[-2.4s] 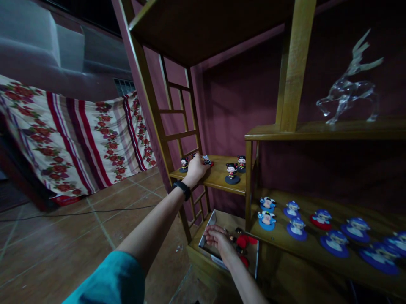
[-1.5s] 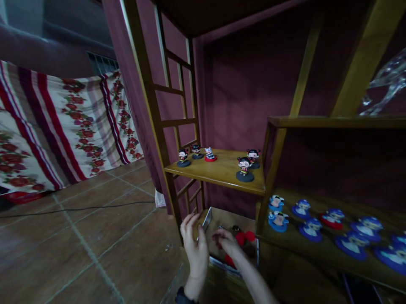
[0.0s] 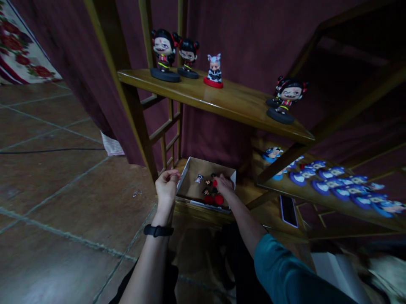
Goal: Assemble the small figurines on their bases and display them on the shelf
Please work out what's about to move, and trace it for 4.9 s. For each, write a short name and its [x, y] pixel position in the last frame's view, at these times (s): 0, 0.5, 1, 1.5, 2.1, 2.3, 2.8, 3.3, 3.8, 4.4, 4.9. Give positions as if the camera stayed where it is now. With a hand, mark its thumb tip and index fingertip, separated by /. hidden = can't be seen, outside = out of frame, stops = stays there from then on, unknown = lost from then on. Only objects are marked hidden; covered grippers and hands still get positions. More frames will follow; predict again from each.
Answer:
round red base: [215, 183] [204, 176] [182, 178] [181, 179] [184, 179] [187, 178] stops
left hand: [178, 175]/[177, 172] [188, 178]/[186, 176] [184, 179]/[181, 175] [180, 182]/[177, 176] [183, 181]/[182, 176] [186, 180]/[185, 176] [189, 179]/[190, 176] stops
right hand: [218, 183]/[214, 181] [206, 176]/[206, 175] [202, 172]/[199, 172] [202, 183]/[195, 182] [200, 168]/[200, 170] [197, 173]/[198, 172] [193, 175]/[195, 172] stops

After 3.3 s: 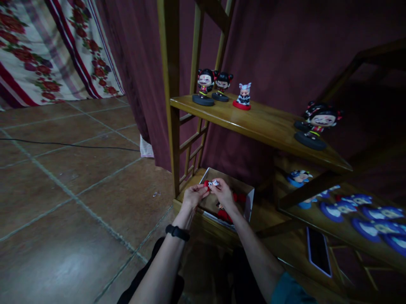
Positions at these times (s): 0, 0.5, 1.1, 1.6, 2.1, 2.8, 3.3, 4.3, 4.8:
left hand: [209, 188]/[207, 186] [210, 188]/[207, 187] [212, 188]/[210, 186] [210, 189]/[208, 187] [211, 189]/[208, 188] [209, 188]/[207, 185] [206, 188]/[207, 182] [211, 195]/[212, 191] [212, 196]/[216, 196]

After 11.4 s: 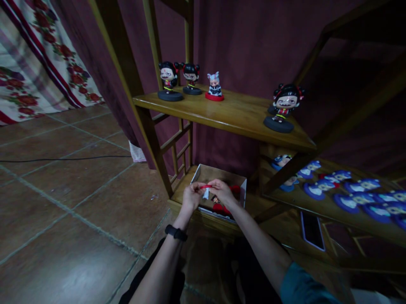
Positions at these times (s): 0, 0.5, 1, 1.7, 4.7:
small white-haired figurine: [206, 193] [203, 187] [205, 185] [213, 187] hidden
left hand: [208, 189]/[207, 187] [204, 186]/[203, 187] [204, 185]/[205, 187] [207, 194]/[211, 183] [215, 206]/[218, 198]

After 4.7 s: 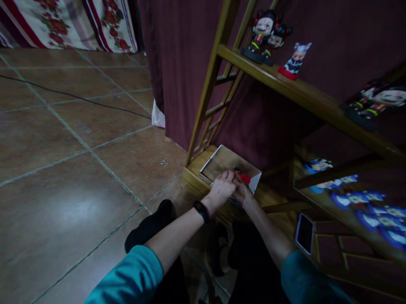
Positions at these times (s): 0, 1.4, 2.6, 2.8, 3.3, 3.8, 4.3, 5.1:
round red base: hidden [225, 172] [228, 164] [228, 164] [223, 165] [222, 173] [226, 195] [230, 207]
small white-haired figurine: hidden [225, 166] [223, 162] [222, 163] [225, 162] [224, 168] [227, 188] [231, 199]
left hand: [233, 184]/[236, 179] [223, 169]/[223, 167] [229, 168]/[225, 161] [229, 168]/[225, 160] [230, 169]/[227, 164] [228, 174]/[225, 170] [230, 191]/[225, 189] [234, 207]/[231, 200]

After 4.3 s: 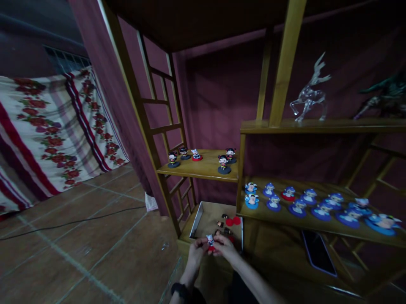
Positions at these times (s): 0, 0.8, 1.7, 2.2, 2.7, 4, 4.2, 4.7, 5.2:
round red base: [211, 248] [215, 258] [216, 251] [216, 251] [218, 254] [218, 253] [218, 254] [218, 251] [214, 244]
small white-haired figurine: [210, 241] [213, 249] [214, 243] [215, 245] [218, 245] [217, 244] [217, 245] [217, 244] [217, 249]
left hand: [211, 243]/[210, 243] [216, 256]/[214, 251] [215, 248]/[213, 243] [213, 246]/[211, 243] [216, 249]/[212, 247] [216, 247]/[215, 245] [216, 248]/[214, 246] [216, 248]/[213, 246] [217, 252]/[212, 244]
right hand: [211, 242]/[211, 242] [216, 252]/[216, 250] [215, 247]/[215, 242] [215, 249]/[215, 242] [219, 251]/[219, 244] [220, 244]/[220, 243] [220, 245]/[220, 245] [219, 244]/[219, 242] [220, 251]/[219, 244]

